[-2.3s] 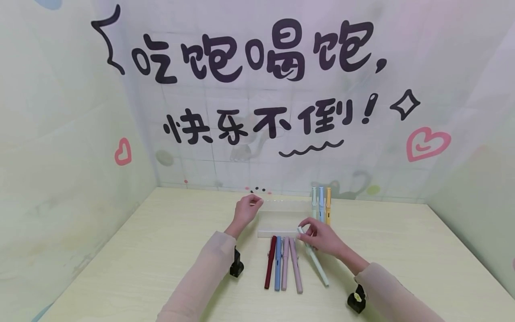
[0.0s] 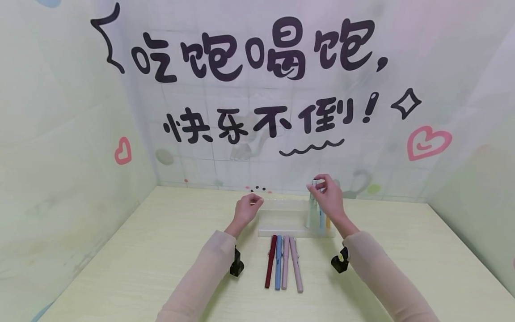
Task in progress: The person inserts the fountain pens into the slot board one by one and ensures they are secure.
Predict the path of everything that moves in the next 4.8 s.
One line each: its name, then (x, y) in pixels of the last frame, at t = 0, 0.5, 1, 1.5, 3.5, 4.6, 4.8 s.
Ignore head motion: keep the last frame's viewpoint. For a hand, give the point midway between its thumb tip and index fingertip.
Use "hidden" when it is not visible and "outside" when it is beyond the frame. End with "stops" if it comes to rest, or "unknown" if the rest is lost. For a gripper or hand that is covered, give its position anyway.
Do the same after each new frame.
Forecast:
right hand: (304, 183) (300, 187) (299, 191) (303, 191) (301, 190) (300, 216) (298, 223)

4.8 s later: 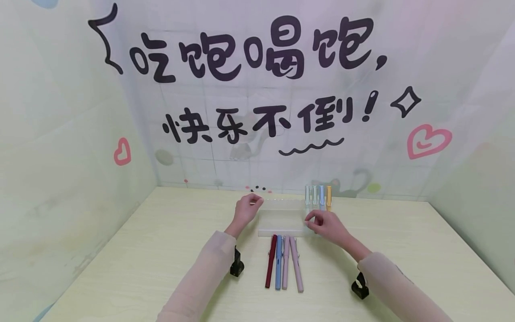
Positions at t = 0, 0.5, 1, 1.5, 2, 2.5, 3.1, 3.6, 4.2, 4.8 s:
lilac fountain pen: (296, 265) (296, 265) (296, 265) (296, 265) (296, 268) (298, 267) (305, 267) (306, 268) (307, 262) (304, 250)
right hand: (298, 223) (292, 234) (288, 239) (287, 242) (284, 243) (286, 244) (284, 245) (285, 245) (286, 237) (289, 223)

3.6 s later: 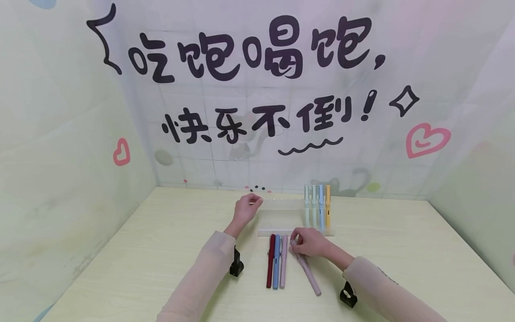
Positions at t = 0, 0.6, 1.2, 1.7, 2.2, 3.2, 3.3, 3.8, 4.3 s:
lilac fountain pen: (306, 267) (307, 261) (304, 249) (305, 232) (305, 219) (304, 201) (304, 201) (301, 204) (301, 207)
right hand: (285, 244) (285, 236) (289, 222) (292, 207) (294, 195) (299, 180) (299, 180) (296, 186) (295, 189)

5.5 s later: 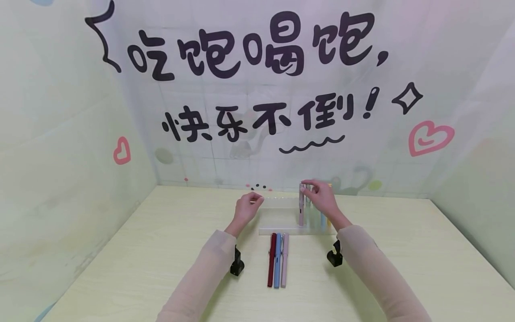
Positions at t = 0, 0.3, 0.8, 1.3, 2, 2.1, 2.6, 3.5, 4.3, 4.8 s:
right hand: (294, 186) (293, 186) (293, 186) (299, 182) (304, 202) (302, 206) (294, 225) (281, 239) (276, 240) (281, 242)

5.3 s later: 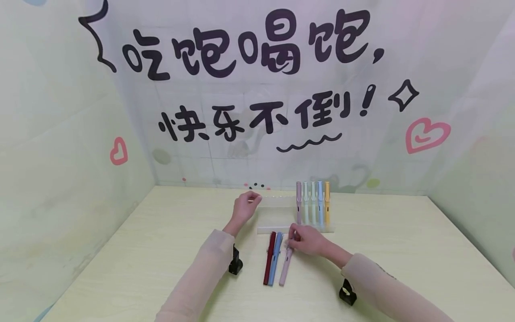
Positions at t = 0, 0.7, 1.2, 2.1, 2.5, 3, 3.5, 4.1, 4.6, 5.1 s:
pink fountain pen: (287, 258) (300, 264) (303, 265) (298, 247) (298, 235) (298, 216) (298, 203) (295, 200) stops
right hand: (281, 241) (281, 242) (283, 241) (285, 221) (286, 209) (288, 193) (289, 180) (289, 179) (288, 182) (287, 185)

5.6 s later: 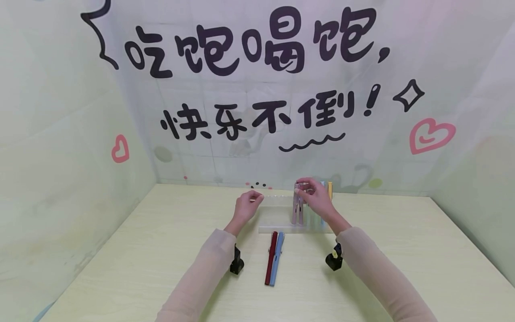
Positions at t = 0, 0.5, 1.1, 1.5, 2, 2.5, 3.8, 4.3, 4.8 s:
right hand: (289, 186) (288, 186) (286, 185) (286, 185) (286, 185) (286, 186) (286, 213) (282, 228) (276, 236)

